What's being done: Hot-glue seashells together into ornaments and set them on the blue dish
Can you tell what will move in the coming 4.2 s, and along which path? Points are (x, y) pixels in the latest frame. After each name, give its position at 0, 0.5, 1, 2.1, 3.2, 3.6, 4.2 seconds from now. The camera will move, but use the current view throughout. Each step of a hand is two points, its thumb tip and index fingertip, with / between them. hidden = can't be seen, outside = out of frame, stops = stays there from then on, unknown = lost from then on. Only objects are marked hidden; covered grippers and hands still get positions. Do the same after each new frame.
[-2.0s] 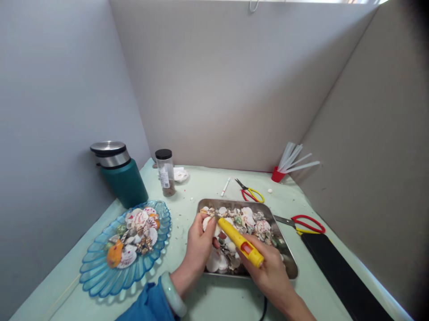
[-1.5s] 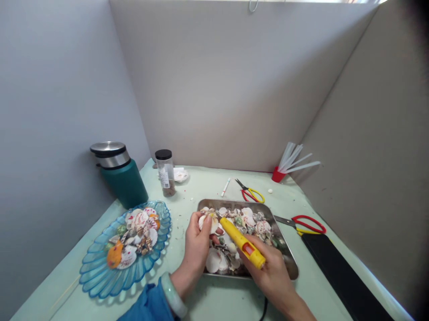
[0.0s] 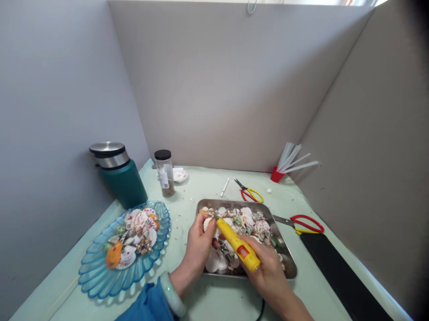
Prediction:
yellow hot glue gun: (238, 243) (241, 238) (239, 243) (245, 225) stops
white scallop shell ornament: (210, 225) (210, 224) (207, 223) (224, 229) (231, 235) stops
left hand: (217, 219)/(215, 222) (216, 217)/(211, 220) (212, 216)/(210, 218) (227, 228)/(227, 224) (224, 224)/(231, 229) (224, 226)/(230, 230) (233, 234)/(232, 229)
right hand: (242, 253)/(235, 241) (243, 249)/(237, 238) (243, 252)/(237, 241) (237, 232)/(236, 237) (243, 236)/(238, 236) stops

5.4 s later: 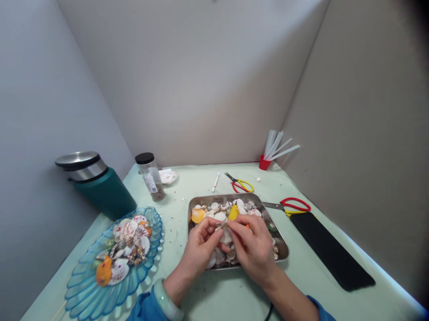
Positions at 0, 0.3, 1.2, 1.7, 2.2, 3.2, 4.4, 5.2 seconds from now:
left hand: (225, 229)/(224, 228) (224, 228)/(222, 228) (224, 227)/(220, 228) (225, 225)/(220, 228) (224, 228)/(221, 229) (223, 226)/(220, 222) (217, 221)/(219, 225) (223, 226)/(222, 224)

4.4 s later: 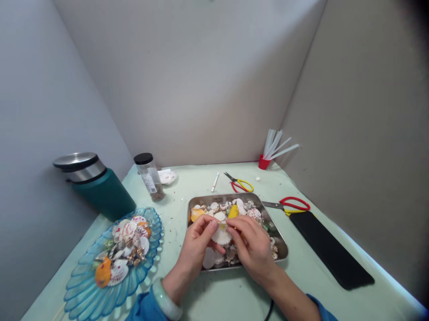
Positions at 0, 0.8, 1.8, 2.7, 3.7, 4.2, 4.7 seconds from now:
left hand: (216, 221)/(218, 225) (222, 226)/(221, 224) (227, 229)/(228, 234) (223, 227)/(220, 224) (222, 231)/(225, 227) stops

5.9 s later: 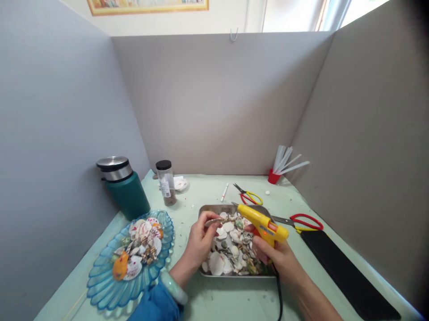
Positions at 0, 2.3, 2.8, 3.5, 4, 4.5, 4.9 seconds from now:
yellow hot glue gun: (263, 225) (254, 244) stops
right hand: (255, 236)/(246, 229) (245, 255)/(242, 252) (245, 256)/(245, 258) (244, 256)/(244, 257) (244, 254)/(243, 254) (244, 254)/(242, 253) (244, 254)/(243, 257)

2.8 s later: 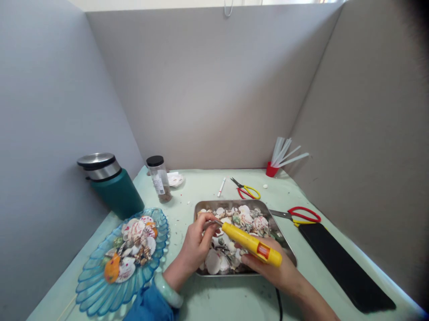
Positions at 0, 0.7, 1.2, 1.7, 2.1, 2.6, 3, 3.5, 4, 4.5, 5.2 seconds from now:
left hand: (214, 224)/(218, 223) (214, 224)/(218, 223) (215, 225)/(218, 224) (214, 224)/(218, 223) (213, 223)/(216, 222) (215, 224)/(216, 222) (214, 223)/(214, 222) (214, 222)/(214, 221) (216, 223)/(216, 222) (212, 217)/(210, 218) (214, 220)/(213, 220)

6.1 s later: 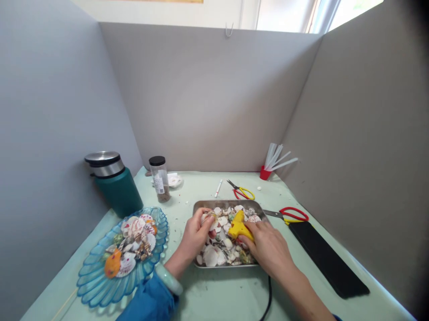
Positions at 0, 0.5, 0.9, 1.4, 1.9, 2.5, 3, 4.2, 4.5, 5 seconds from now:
yellow hot glue gun: (240, 228) (241, 215) stops
white scallop shell ornament: (209, 220) (218, 225) (222, 228) (222, 228) (224, 226) (222, 226) (222, 227) (223, 226) stops
left hand: (214, 216)/(213, 215) (223, 219)/(223, 221) (225, 223)/(223, 228) (224, 225)/(224, 231) (220, 218)/(223, 217) (216, 217)/(222, 221) (216, 218)/(222, 223) (224, 226)/(223, 225) (224, 227)/(224, 226) (219, 224)/(223, 226)
right hand: (244, 232)/(246, 226) (230, 223)/(232, 234) (231, 226)/(235, 240) (232, 228)/(237, 243) (234, 229)/(234, 238) (232, 231)/(232, 234) stops

